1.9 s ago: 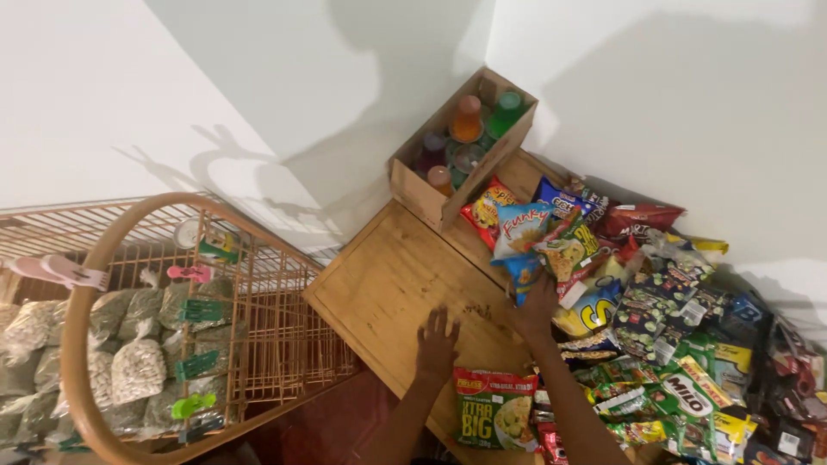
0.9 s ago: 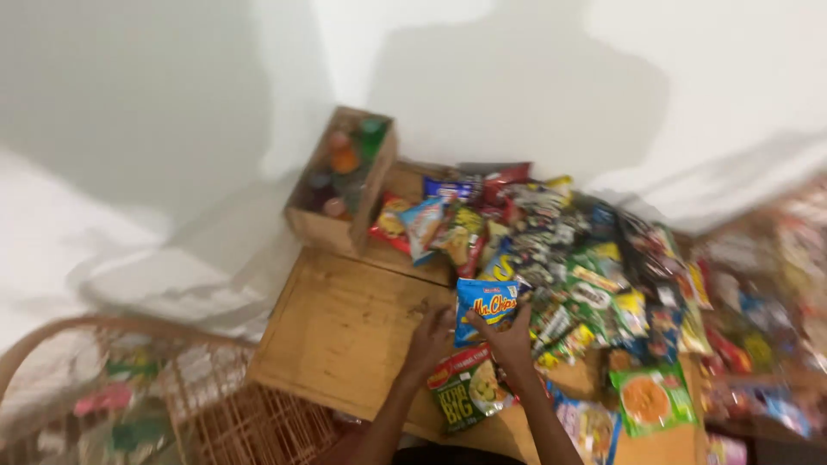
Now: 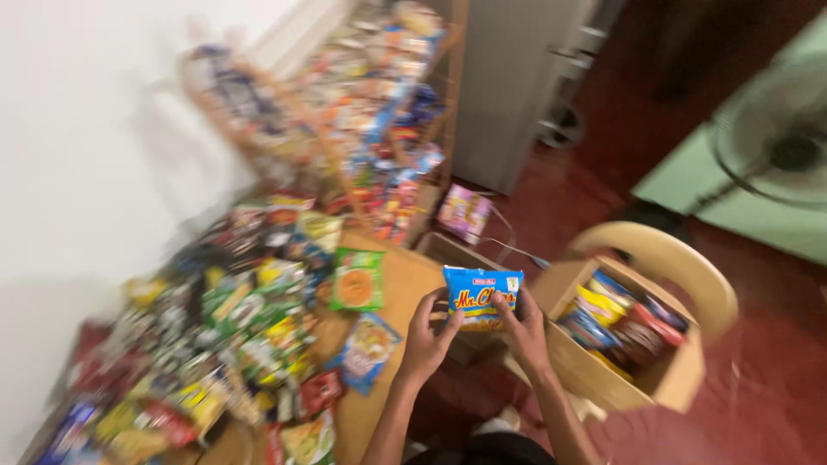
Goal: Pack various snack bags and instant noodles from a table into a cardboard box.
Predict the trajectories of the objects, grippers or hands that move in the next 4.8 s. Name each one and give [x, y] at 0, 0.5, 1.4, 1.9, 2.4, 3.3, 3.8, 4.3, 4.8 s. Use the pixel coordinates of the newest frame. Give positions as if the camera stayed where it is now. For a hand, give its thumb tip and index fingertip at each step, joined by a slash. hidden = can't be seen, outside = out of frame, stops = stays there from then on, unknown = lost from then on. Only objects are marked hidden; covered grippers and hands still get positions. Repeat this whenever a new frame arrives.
blue Mr. Chips snack bag: [482, 298] [615, 332] [624, 345] [605, 356] [609, 344] hidden hidden hidden hidden
blue and yellow Sweet Corn bag: [204, 386] [204, 386] [204, 386] [204, 386] [204, 386] [204, 386] [204, 386] [198, 377] [155, 431]
left hand: [463, 313]/[451, 289] [645, 312]/[636, 293] [653, 319]/[644, 302] [636, 328]/[622, 322] [649, 297]/[647, 290] [302, 328]/[287, 315] [179, 433]/[173, 429] [211, 395]/[180, 402] [162, 460]/outside
right hand: [498, 296]/[495, 289] [684, 321]/[680, 316] [688, 330]/[706, 333] [663, 336]/[689, 336] [667, 319]/[691, 308] [342, 305]/[336, 287] [218, 395]/[206, 380] [236, 398]/[218, 384] [215, 399]/[212, 396]

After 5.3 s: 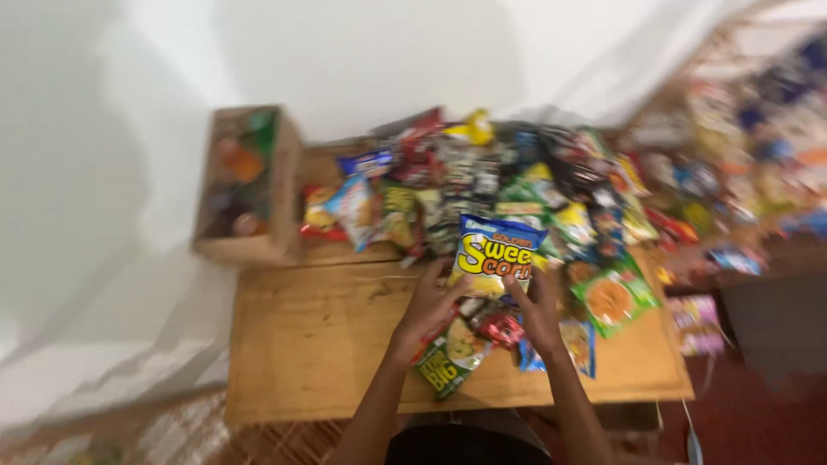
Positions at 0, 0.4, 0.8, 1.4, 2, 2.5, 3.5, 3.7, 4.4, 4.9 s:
blue and yellow Sweet Corn bag: [498, 257] [624, 312] outside outside outside outside outside stops
left hand: [469, 279]/[465, 264] [584, 312]/[573, 288] [779, 463]/[770, 433] outside outside outside outside outside outside outside
right hand: [510, 278]/[513, 261] [635, 339]/[634, 327] outside outside outside outside outside outside outside outside

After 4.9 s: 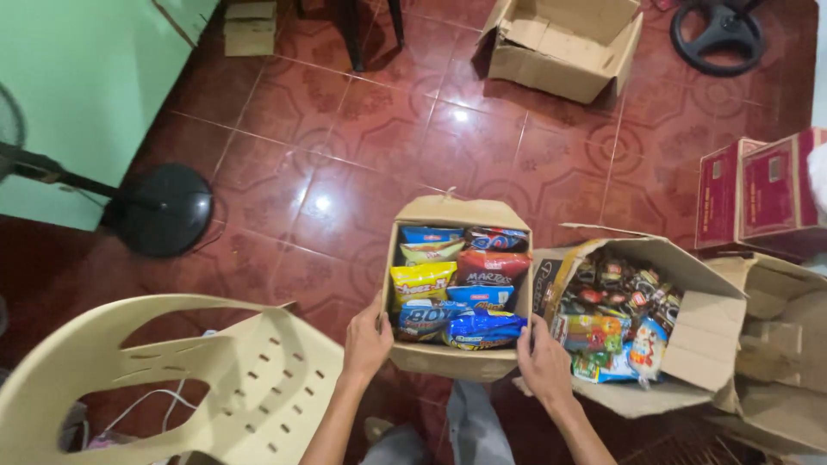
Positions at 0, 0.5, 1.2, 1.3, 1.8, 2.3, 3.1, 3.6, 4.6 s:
small cardboard box of snack bags: [460, 288] [477, 258] [471, 251] [466, 251] [336, 311] stops
left hand: [383, 314]/[382, 288] [420, 275]/[419, 257] [422, 268]/[415, 257] [418, 269]/[411, 260] [325, 341]/[324, 332] outside outside outside outside
right hand: [523, 331]/[530, 315] [515, 294]/[525, 283] [506, 286]/[518, 285] [507, 284]/[520, 292] [381, 300]/[385, 303] [235, 451]/[231, 443] outside/[262, 452] outside outside

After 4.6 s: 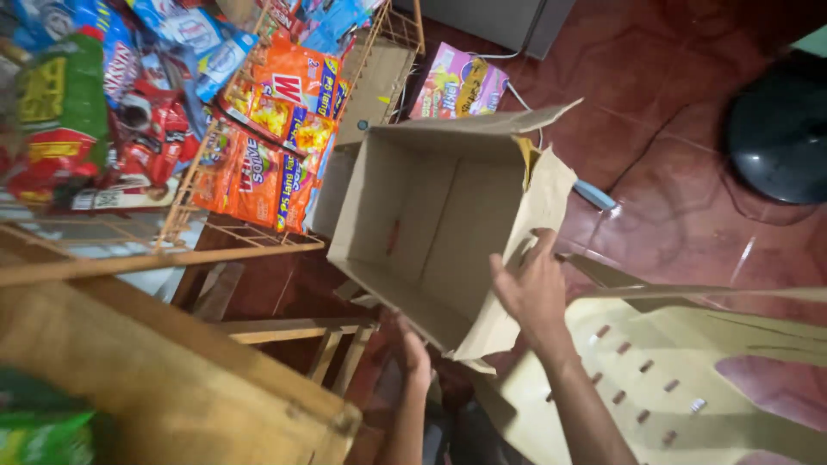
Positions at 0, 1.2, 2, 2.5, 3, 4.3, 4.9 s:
large cardboard box with red sticker: [439, 239] [638, 429] [641, 457] outside [669, 444] stops
left hand: [395, 314]/[394, 305] [425, 460]/[454, 456] [431, 463]/outside outside outside outside outside
right hand: [495, 257]/[540, 234] outside outside outside outside outside outside

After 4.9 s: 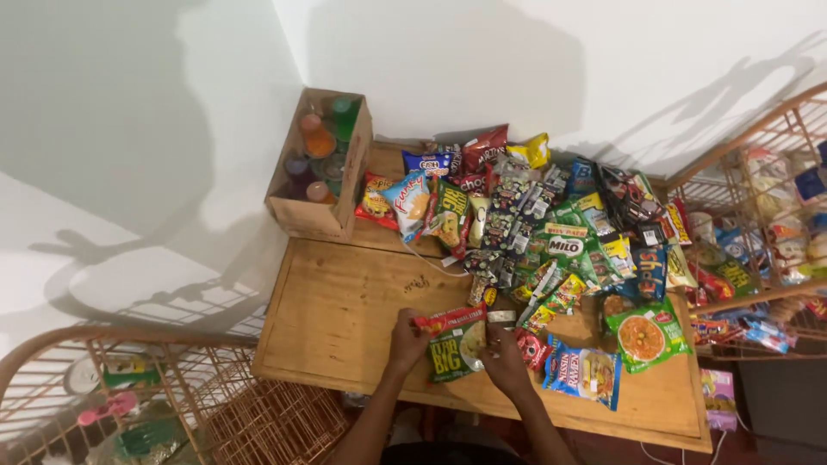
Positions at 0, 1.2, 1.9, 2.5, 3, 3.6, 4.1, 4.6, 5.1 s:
green and red Xtra Big noodle pack: [454, 342] [508, 362] outside outside outside stops
left hand: [428, 328]/[418, 316] [485, 334]/[486, 331] outside outside outside outside outside [644, 361]/[644, 349] [610, 323]/[615, 315]
right hand: [482, 348]/[488, 325] [534, 382]/[535, 370] outside outside outside outside outside [672, 379]/[688, 375] [645, 352]/[675, 363]

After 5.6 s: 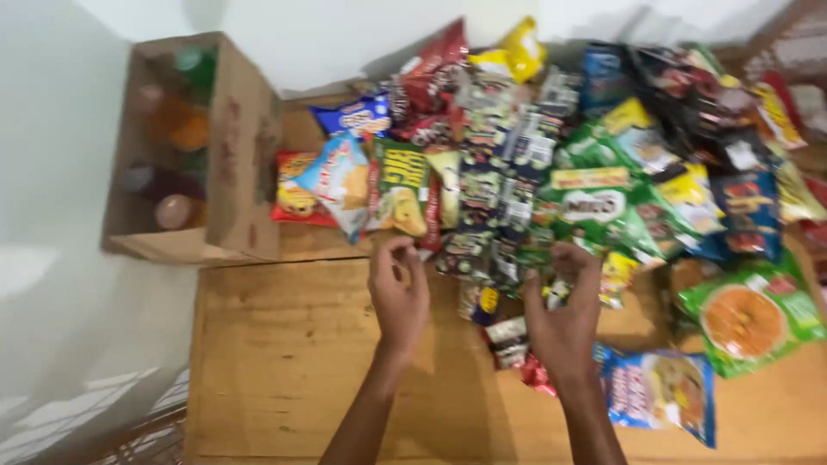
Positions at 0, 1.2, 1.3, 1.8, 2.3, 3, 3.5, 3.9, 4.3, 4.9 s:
green and red Xtra Big noodle pack: [404, 190] [417, 240] [443, 245] [599, 330] outside outside outside outside outside outside
left hand: [416, 247]/[411, 241] [403, 285]/[358, 275] [424, 293]/[372, 267] [556, 305]/[540, 266] outside outside outside outside outside outside/[820, 380]
right hand: [532, 274]/[559, 248] [450, 269]/[462, 249] [477, 269]/[483, 245] [689, 349]/[672, 306] outside outside outside outside outside outside

